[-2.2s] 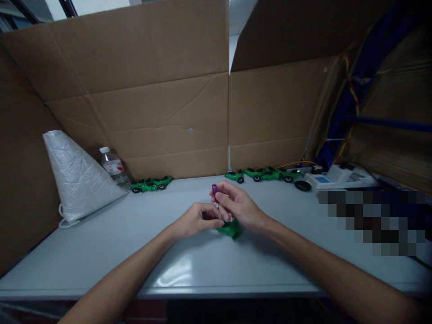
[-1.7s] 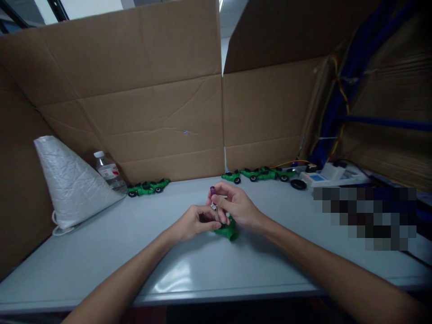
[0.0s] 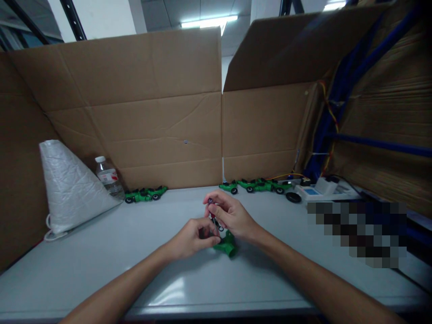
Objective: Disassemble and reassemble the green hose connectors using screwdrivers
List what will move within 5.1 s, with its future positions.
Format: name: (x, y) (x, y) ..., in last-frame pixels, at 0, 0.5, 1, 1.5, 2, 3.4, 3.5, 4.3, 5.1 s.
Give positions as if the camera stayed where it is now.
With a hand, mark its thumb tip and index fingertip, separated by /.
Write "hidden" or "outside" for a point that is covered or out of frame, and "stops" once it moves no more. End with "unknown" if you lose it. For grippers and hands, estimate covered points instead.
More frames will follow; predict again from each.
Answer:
green Y-shaped hose connector: (225, 245) (227, 244) (227, 244) (220, 229) (208, 211) (196, 202) (201, 211) (203, 222) (203, 215)
purple-handled screwdriver: (213, 213) (217, 209) (218, 212) (223, 201) (228, 194) (236, 233) stops
left hand: (222, 241)/(216, 241) (222, 239)/(218, 240) (225, 256)/(219, 243) (216, 230)/(217, 230) (205, 215)/(204, 210) (194, 198)/(192, 205) (198, 202)/(193, 215) (200, 204)/(212, 214) (201, 203)/(208, 201)
right hand: (209, 206)/(206, 204) (206, 211)/(216, 213) (214, 205)/(207, 202) (229, 186)/(223, 192) (228, 189)/(230, 193) (223, 196)/(224, 198) (217, 200)/(218, 205) (207, 211)/(206, 218) (212, 208)/(213, 218)

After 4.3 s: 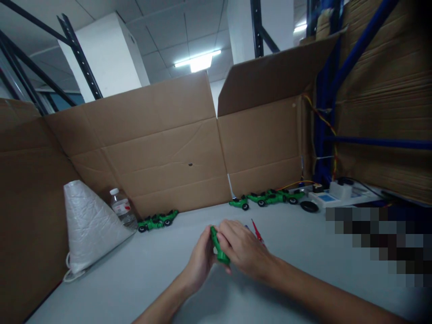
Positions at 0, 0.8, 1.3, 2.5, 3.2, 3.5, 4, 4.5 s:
green Y-shaped hose connector: (219, 248) (218, 240) (216, 246) (221, 249) (213, 235) (214, 235) (212, 240) (215, 244)
left hand: (212, 228)/(227, 237) (213, 226)/(221, 223) (215, 229)/(219, 238) (218, 230)/(218, 241) (213, 234)/(212, 230) (213, 226)/(214, 231) (210, 224)/(211, 233) (214, 225)/(215, 237)
right hand: (221, 235)/(221, 242) (226, 230)/(228, 241) (223, 241)/(226, 245) (221, 247)/(231, 247) (219, 240)/(224, 244) (219, 242)/(226, 244) (218, 246)/(218, 234) (217, 245)/(223, 243)

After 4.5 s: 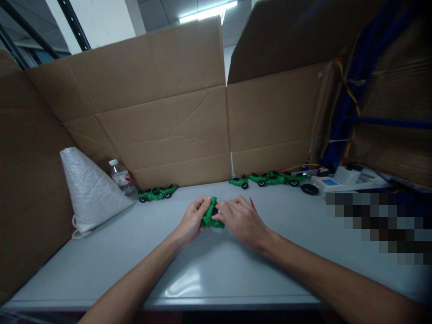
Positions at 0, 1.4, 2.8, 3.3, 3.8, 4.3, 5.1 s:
green Y-shaped hose connector: (211, 215) (211, 207) (196, 205) (199, 206) (199, 207) (199, 206) (197, 202)
left hand: (212, 198)/(211, 209) (212, 209)/(212, 204) (192, 190)/(195, 193) (202, 194)/(197, 194) (201, 193)/(197, 193) (200, 192)/(197, 192) (201, 194)/(189, 190)
right hand: (214, 216)/(219, 215) (214, 212)/(224, 219) (234, 208)/(224, 208) (240, 209)/(225, 205) (237, 213)/(219, 212) (229, 211)/(230, 212) (239, 198)/(238, 200)

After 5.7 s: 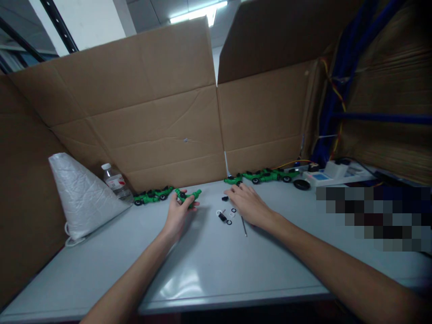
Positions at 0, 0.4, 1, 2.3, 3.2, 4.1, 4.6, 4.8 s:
green Y-shaped hose connector: (188, 197) (194, 198) (195, 194) (202, 200) (205, 199) (209, 200) stops
small black valve knob: (225, 198) (230, 202) (224, 190) (215, 197) (215, 200) (216, 197) stops
left hand: (196, 195)/(187, 192) (201, 198)/(194, 192) (202, 198)/(196, 191) (206, 200)/(209, 198) (213, 206)/(208, 202) (210, 212)/(210, 192) stops
right hand: (236, 199)/(228, 198) (233, 201)/(230, 202) (225, 191)/(221, 189) (220, 198)/(213, 198) (216, 204)/(217, 196) (216, 198)/(221, 207) (217, 201)/(221, 209) (218, 202)/(221, 208)

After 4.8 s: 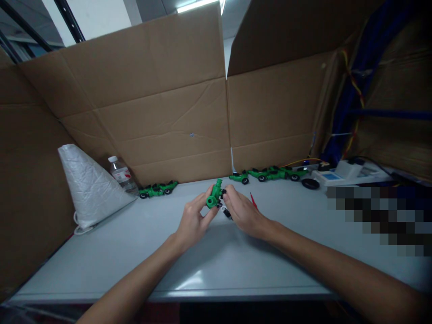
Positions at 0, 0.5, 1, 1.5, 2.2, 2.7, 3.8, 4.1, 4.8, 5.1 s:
left hand: (217, 208)/(218, 190) (217, 204)/(215, 214) (220, 208)/(218, 191) (220, 211)/(222, 196) (210, 199)/(216, 193) (218, 201)/(224, 198) (216, 203)/(216, 187) (209, 199)/(213, 189) (213, 206)/(216, 189) (213, 209)/(214, 187)

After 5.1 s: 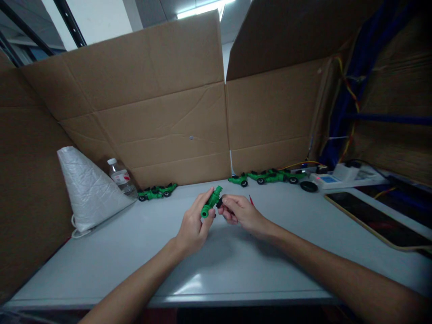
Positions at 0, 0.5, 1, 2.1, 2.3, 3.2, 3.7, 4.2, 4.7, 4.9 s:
green Y-shaped hose connector: (212, 202) (211, 200) (214, 201) (209, 201) (206, 201) (210, 202) (203, 201) (206, 208) (211, 213) (211, 214)
purple-handled screwdriver: hidden hidden hidden hidden hidden hidden (247, 226) (247, 226) (240, 221) (239, 221)
small black valve knob: (220, 202) (219, 200) (220, 204) (215, 197) (212, 197) (218, 201) (208, 197) (210, 207) (215, 210) (216, 211)
left hand: (213, 211)/(214, 189) (214, 208)/(215, 189) (214, 202)/(218, 194) (200, 190)/(212, 193) (198, 188)/(208, 195) (217, 202)/(211, 200) (206, 192)/(204, 203) (208, 197)/(204, 202) (210, 204)/(204, 203) (212, 206)/(205, 206)
right hand: (221, 197)/(222, 213) (219, 206)/(225, 212) (225, 207)/(224, 212) (220, 200)/(226, 209) (220, 198)/(226, 206) (217, 200)/(219, 205) (233, 196)/(229, 199) (232, 207)/(233, 210) (236, 203)/(236, 208) (236, 204)/(236, 207)

